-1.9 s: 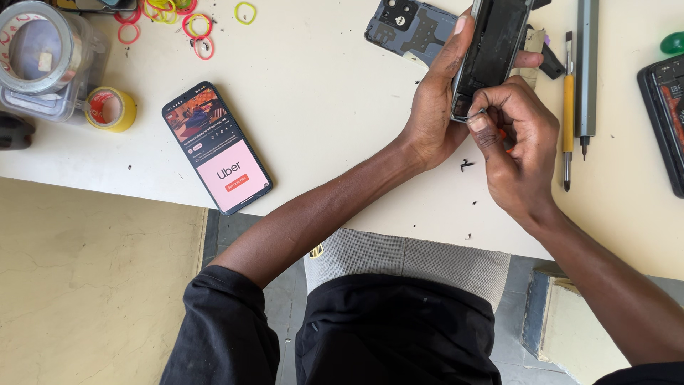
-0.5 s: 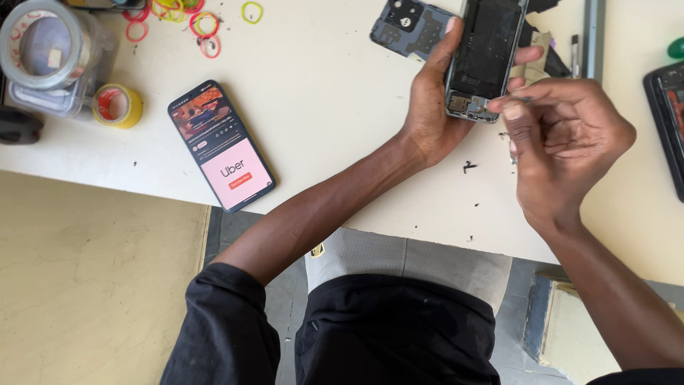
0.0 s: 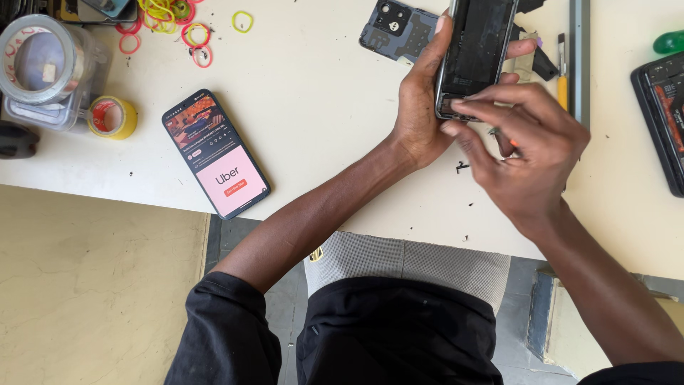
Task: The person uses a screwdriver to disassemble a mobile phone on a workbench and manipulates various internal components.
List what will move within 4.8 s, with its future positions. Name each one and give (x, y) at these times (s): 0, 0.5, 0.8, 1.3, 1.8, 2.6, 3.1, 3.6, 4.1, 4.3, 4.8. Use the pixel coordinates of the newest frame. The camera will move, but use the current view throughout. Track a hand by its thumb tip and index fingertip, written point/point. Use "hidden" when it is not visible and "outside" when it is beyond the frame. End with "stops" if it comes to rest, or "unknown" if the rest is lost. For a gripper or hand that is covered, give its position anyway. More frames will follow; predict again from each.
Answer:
opened phone chassis: (478, 43) (474, 38) (483, 42) (489, 40) (491, 40) (495, 43) (498, 45) (495, 48) (501, 49) (497, 46) (505, 46)
small orange-handled screwdriver: (507, 142) (485, 141) (484, 144) (492, 143) (496, 145) (512, 134) (518, 133) (514, 144) (507, 145) (505, 145) (499, 145)
left hand: (439, 29)/(501, 26) (446, 33)/outside (447, 36)/outside (452, 33)/(500, 11) (455, 35)/(508, 19) (451, 41)/(510, 28) (454, 41)/(514, 29) (450, 34)/(523, 30) (459, 39)/(517, 32) (464, 37)/(503, 34) (473, 45)/(506, 43)
right hand: (449, 123)/(463, 104) (455, 123)/(463, 116) (453, 120)/(469, 119) (458, 117)/(477, 116) (469, 120)/(480, 118) (479, 116)/(482, 119) (485, 116)/(487, 121) (517, 100)/(515, 103) (456, 119)/(465, 106) (452, 117)/(464, 106) (460, 117)/(474, 117)

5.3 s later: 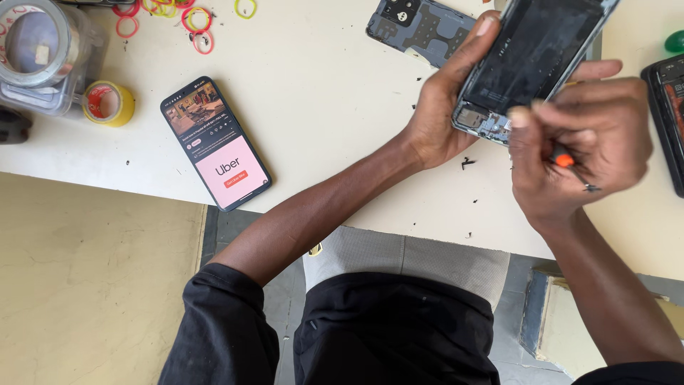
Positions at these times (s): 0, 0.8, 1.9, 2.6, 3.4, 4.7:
opened phone chassis: (537, 48) (528, 47) (530, 45) (528, 40) (526, 41) (506, 38)
small orange-handled screwdriver: (563, 160) (511, 177) (502, 182) hidden hidden (524, 133)
left hand: (484, 28)/(535, 24) (484, 32)/(524, 4) (485, 33)/(524, 17) (488, 27)/(520, 16) (477, 23)/(538, 11) (470, 21)/(493, 1)
right hand: (521, 115)/(547, 107) (452, 139)/(469, 126) (456, 132)/(469, 118) (463, 113)/(462, 112) (472, 122)/(492, 101) (487, 115)/(494, 111)

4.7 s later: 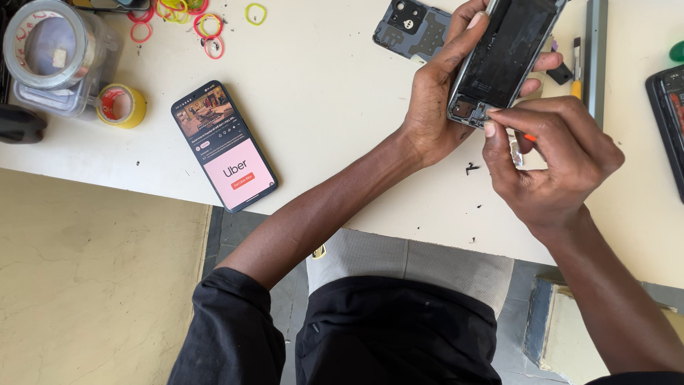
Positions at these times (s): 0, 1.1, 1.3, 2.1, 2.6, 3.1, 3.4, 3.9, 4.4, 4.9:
opened phone chassis: (511, 45) (510, 45) (509, 47) (507, 51) (499, 54) (489, 49) (487, 50) (484, 50) (477, 51) (493, 52)
small orange-handled screwdriver: (529, 137) (545, 137) (548, 137) hidden hidden hidden (505, 144) (508, 145) (509, 136) (506, 142)
left hand: (475, 28)/(499, 10) (475, 23)/(497, 4) (468, 23)/(498, 9) (471, 36)/(500, 13) (461, 39)/(486, 17) (456, 38)/(479, 11) (452, 29)/(479, 2) (450, 31)/outside (451, 35)/(468, 13) (469, 35)/(492, 5)
right hand: (492, 119)/(499, 116) (495, 111)/(499, 102) (494, 112)/(484, 115) (490, 128)/(461, 128) (482, 132)/(469, 133) (474, 117)/(473, 121) (473, 124)/(479, 115) (462, 127)/(474, 107) (471, 120)/(474, 113) (466, 124)/(480, 123)

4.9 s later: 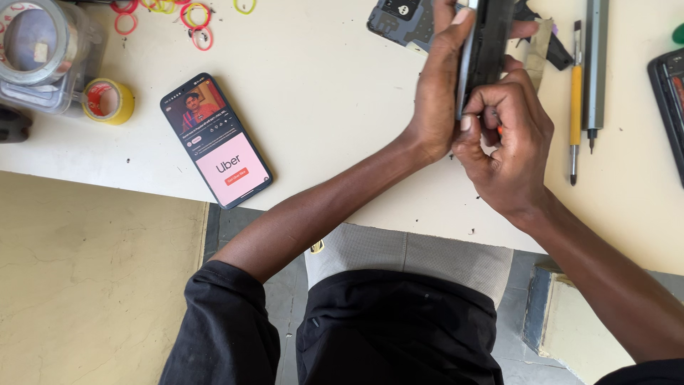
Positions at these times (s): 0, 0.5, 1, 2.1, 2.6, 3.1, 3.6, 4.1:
opened phone chassis: (485, 38) (492, 40) (494, 40) (491, 38) (475, 19) (478, 11) (483, 6) outside
small orange-handled screwdriver: (500, 130) (508, 126) (517, 120) (520, 137) (511, 131) (503, 125) (494, 118) (521, 122)
left hand: (461, 21)/outside (463, 20)/outside (460, 21)/outside (457, 15)/(518, 16) (437, 9)/(500, 9) (439, 4)/(504, 9) (443, 6)/outside (444, 2)/outside
right hand: (459, 113)/(473, 113) (463, 127)/(478, 126) (478, 115)/(487, 117) (478, 116)/(463, 115) (474, 117)/(456, 108) (469, 100)/(461, 100) (459, 108)/(472, 93) (469, 101)/(481, 90)

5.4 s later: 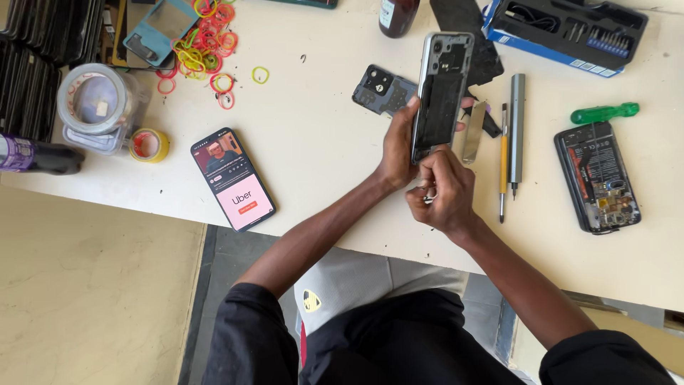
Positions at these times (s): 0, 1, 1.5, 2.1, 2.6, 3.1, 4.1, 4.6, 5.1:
opened phone chassis: (439, 96) (444, 97) (452, 99) (448, 161) (433, 172) (431, 173) (431, 181) stops
small orange-handled screwdriver: hidden hidden (522, 153) hidden hidden hidden hidden (489, 159) (487, 158)
left hand: (414, 98)/(454, 89) (410, 94)/(428, 93) (382, 77)/(417, 126) (473, 133)/(497, 115) (451, 136)/(450, 120) (450, 132)/(446, 120) (446, 135)/(447, 132) stops
right hand: (420, 182)/(428, 179) (458, 138)/(475, 123) (491, 130)/(491, 106) (533, 91)/(531, 67) (466, 133)/(465, 119) (468, 135)/(464, 120) (475, 147)/(459, 137) (460, 141)/(459, 132) (455, 138)/(457, 134)

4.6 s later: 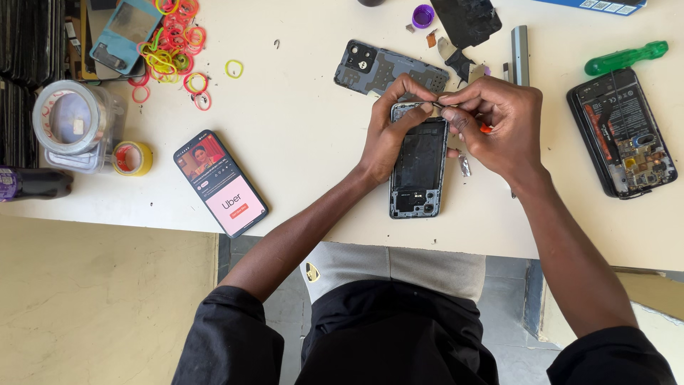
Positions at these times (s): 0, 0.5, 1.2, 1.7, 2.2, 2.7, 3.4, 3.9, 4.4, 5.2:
small orange-handled screwdriver: (485, 128) (482, 128) (478, 129) (470, 121) (463, 114) (455, 105) (444, 93) (448, 94) (467, 108) hidden
left hand: (429, 106)/(428, 102) (431, 105)/(430, 105) (429, 101)/(431, 97) (390, 86)/(421, 87) (398, 85)/(426, 80) (391, 86)/(423, 84) (391, 83)/(430, 103) (393, 88)/(425, 107) (387, 87)/(432, 91) (416, 120)/(416, 103)
right hand: (451, 111)/(447, 102) (445, 109)/(446, 104) (445, 109)/(445, 107) (435, 118)/(442, 97) (438, 104)/(434, 96) (449, 102)/(439, 99) (450, 101)/(445, 106) (448, 96)/(443, 109) (446, 91)/(448, 103) (444, 113)/(438, 106)

